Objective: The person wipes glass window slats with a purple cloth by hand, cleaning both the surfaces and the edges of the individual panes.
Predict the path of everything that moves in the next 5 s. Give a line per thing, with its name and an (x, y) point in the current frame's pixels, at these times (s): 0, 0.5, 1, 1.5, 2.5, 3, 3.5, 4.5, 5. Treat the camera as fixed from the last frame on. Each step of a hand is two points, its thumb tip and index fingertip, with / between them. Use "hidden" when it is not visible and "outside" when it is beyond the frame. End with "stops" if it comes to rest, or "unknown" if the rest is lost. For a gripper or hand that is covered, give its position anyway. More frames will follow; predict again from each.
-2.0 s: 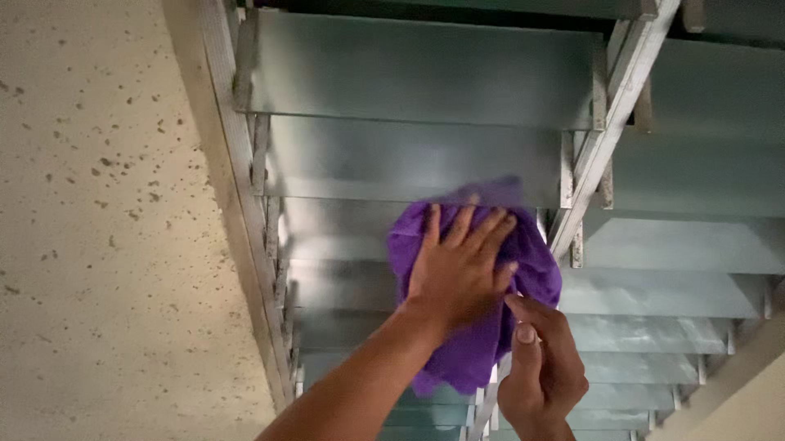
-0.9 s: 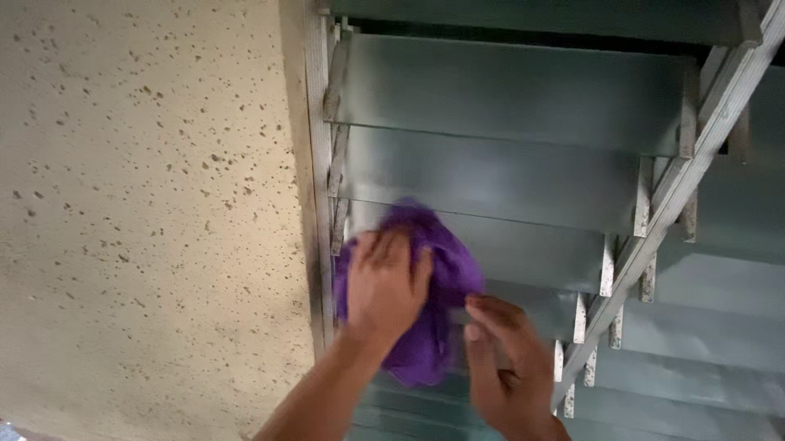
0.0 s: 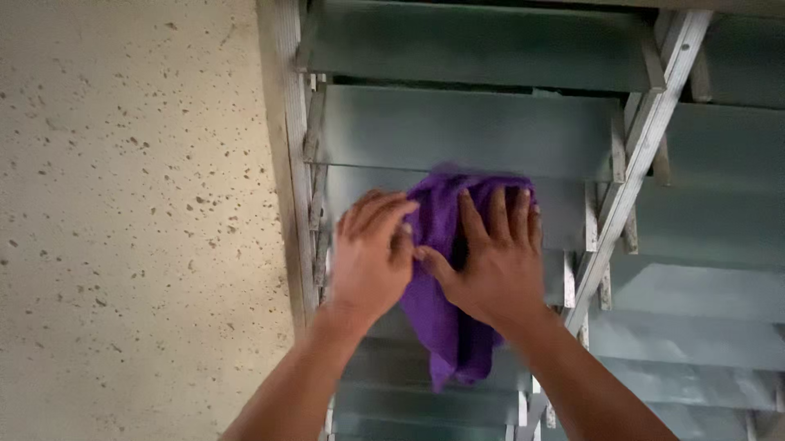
purple cloth: (461, 263) (423, 251) (409, 239) (393, 241) (446, 254) (520, 265) (529, 279) (572, 221) (568, 218)
left hand: (407, 222)/(412, 203) (351, 209)/(342, 190) (335, 207)/(334, 186) (325, 217)/(321, 192) (347, 229)/(329, 196) (346, 225)/(332, 201) (345, 228)/(334, 206) (458, 181)/(450, 162) (435, 172)/(428, 157)
right hand: (422, 251)/(469, 194) (370, 234)/(419, 179) (361, 216)/(391, 160) (347, 220)/(368, 168) (408, 218)/(439, 174) (502, 218)/(542, 194) (522, 235)/(553, 211) (550, 150)/(594, 121) (549, 148)/(591, 120)

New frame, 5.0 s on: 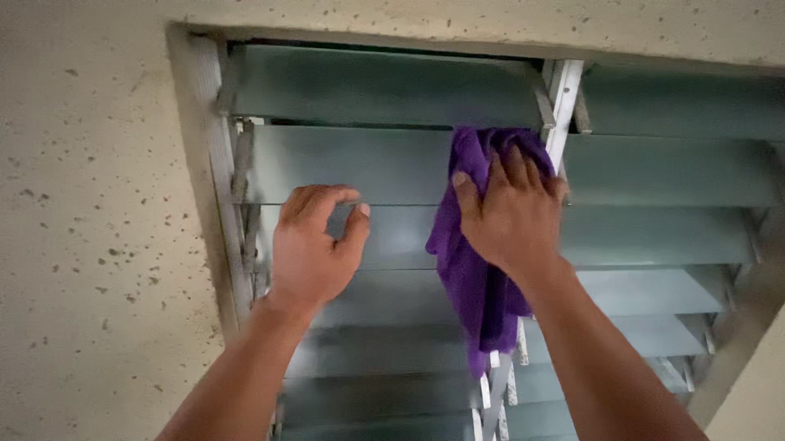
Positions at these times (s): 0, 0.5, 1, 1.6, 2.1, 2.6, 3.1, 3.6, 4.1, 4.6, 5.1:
purple cloth: (488, 239) (440, 231) (381, 230) (318, 219) (319, 227) (402, 281) (372, 307) (370, 315) (378, 344) (389, 353) (379, 380)
left hand: (363, 209)/(355, 196) (333, 206)/(329, 195) (291, 200)/(290, 192) (214, 192)/(217, 185) (251, 193)/(253, 189) (301, 256)/(302, 249) (363, 272)/(347, 240) (354, 259)/(347, 240) (348, 278)/(340, 253) (383, 313)/(363, 267) (351, 293)/(346, 291)
right hand: (463, 179)/(495, 152) (384, 177)/(405, 135) (309, 182)/(327, 133) (247, 194)/(246, 147) (264, 204)/(259, 147) (371, 255)/(384, 213) (365, 279)/(352, 241) (412, 298)/(442, 287) (445, 262)/(438, 270) (387, 247)/(381, 253) (412, 296)/(416, 292)

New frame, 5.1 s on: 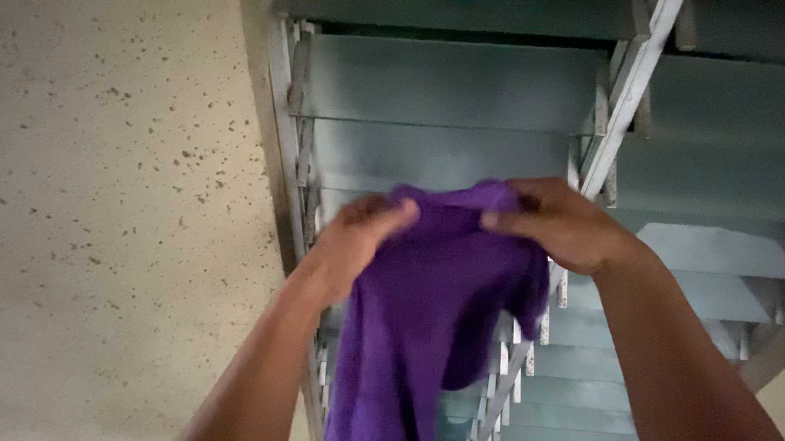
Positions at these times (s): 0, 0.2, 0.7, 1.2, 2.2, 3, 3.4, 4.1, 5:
purple cloth: (429, 294) (455, 312) (426, 292) (448, 315) (432, 338) (448, 324) (438, 301) (435, 321) (431, 344)
left hand: (411, 205)/(403, 207) (442, 335)/(435, 320) (417, 231)/(433, 221) (384, 264)/(380, 274) (352, 266)/(348, 282) (338, 248)/(330, 230) (323, 236)/(336, 229) (330, 253)/(314, 243) (436, 257)/(431, 255)
right hand: (475, 216)/(476, 216) (483, 192)/(476, 189) (503, 289)/(491, 321) (512, 260)/(495, 265) (521, 261)/(530, 256) (585, 233)/(579, 219) (564, 248)/(579, 220) (572, 243)/(583, 238) (494, 254)/(492, 237)

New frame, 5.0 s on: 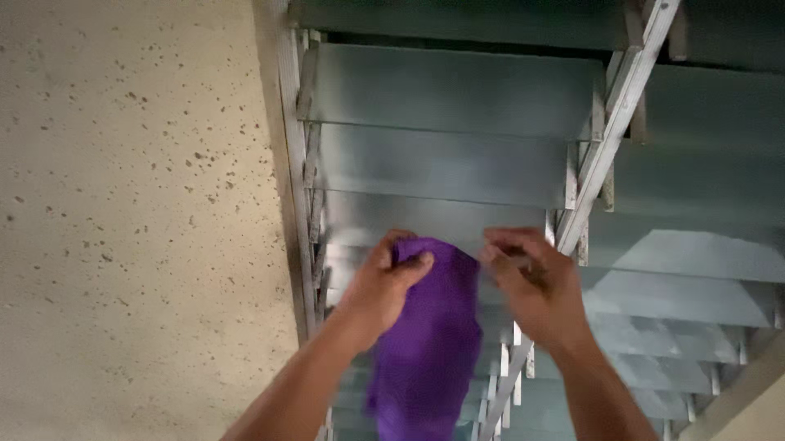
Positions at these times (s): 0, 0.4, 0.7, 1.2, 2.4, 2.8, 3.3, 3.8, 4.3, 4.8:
purple cloth: (427, 337) (412, 325) (425, 311) (456, 311) (425, 332) (437, 335) (418, 265) (375, 197) (371, 185) (399, 186)
left hand: (432, 252)/(427, 251) (410, 243)/(399, 236) (402, 227)/(396, 223) (446, 329)/(409, 264) (394, 295)/(381, 276) (398, 259)/(396, 276) (402, 263)/(434, 257) (426, 209)/(396, 154) (427, 183)/(386, 128) (453, 180)/(417, 130)
right hand: (489, 249)/(487, 233) (487, 278)/(496, 272) (455, 291)/(455, 273) (480, 235)/(473, 222) (470, 307)/(472, 278) (478, 261)/(478, 261) (435, 298)/(446, 247) (427, 196)/(442, 171) (507, 274)/(496, 257) (520, 254)/(512, 237)

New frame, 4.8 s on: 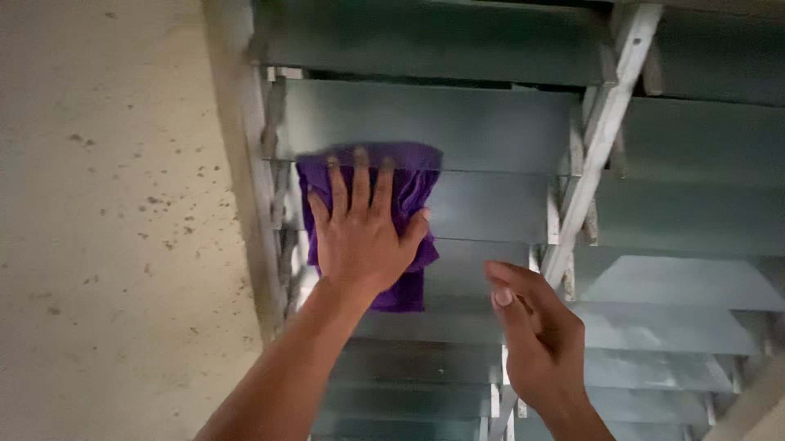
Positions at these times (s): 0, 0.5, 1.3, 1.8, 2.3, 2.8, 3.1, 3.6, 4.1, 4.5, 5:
purple cloth: (370, 223) (420, 220) (405, 214) (362, 196) (491, 215) (498, 229) (503, 262) (468, 257) (489, 224) (525, 215) (462, 169)
left hand: (427, 214)/(388, 164) (420, 212)/(430, 188) (312, 224)/(298, 189) (302, 220)/(286, 181) (319, 228)/(301, 184) (325, 237)/(302, 194) (308, 226)/(303, 196) (303, 223)/(300, 195) (302, 224)/(298, 194) stops
right hand: (502, 293)/(494, 273) (434, 229)/(432, 192) (366, 220)/(375, 165) (307, 222)/(307, 160) (442, 200)/(470, 152) (460, 211)/(490, 167) (472, 247)/(491, 209) (442, 241)/(453, 201) (531, 162)/(514, 154) (528, 183)/(540, 180) (385, 151)/(410, 104)

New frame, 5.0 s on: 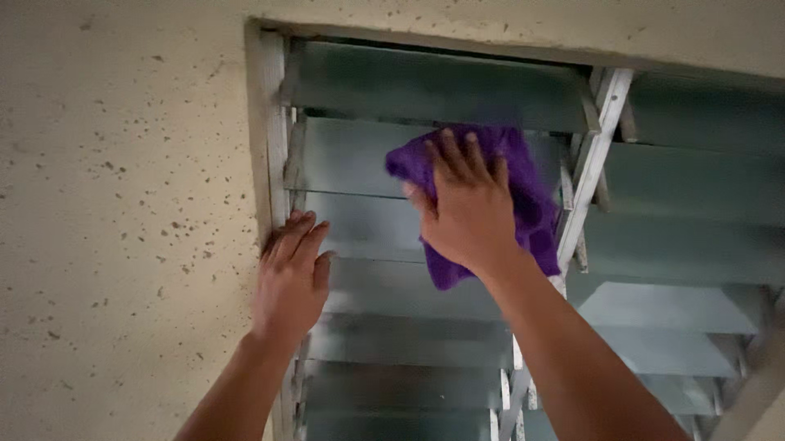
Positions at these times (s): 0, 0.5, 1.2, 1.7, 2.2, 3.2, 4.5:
purple cloth: (478, 202) (423, 192) (420, 251) (392, 237) (406, 316) (370, 281) (495, 323)
left hand: (322, 253)/(322, 225) (321, 250)/(321, 222) (316, 259)/(307, 213) (317, 256)/(304, 211) (318, 250)/(317, 214) (318, 225)/(312, 215) (329, 252)/(317, 221)
right hand: (410, 185)/(431, 144) (359, 193)/(374, 143) (384, 269)/(386, 217) (341, 260)/(335, 208) (369, 332)/(366, 291) (304, 290)/(308, 250) (470, 308)/(490, 281)

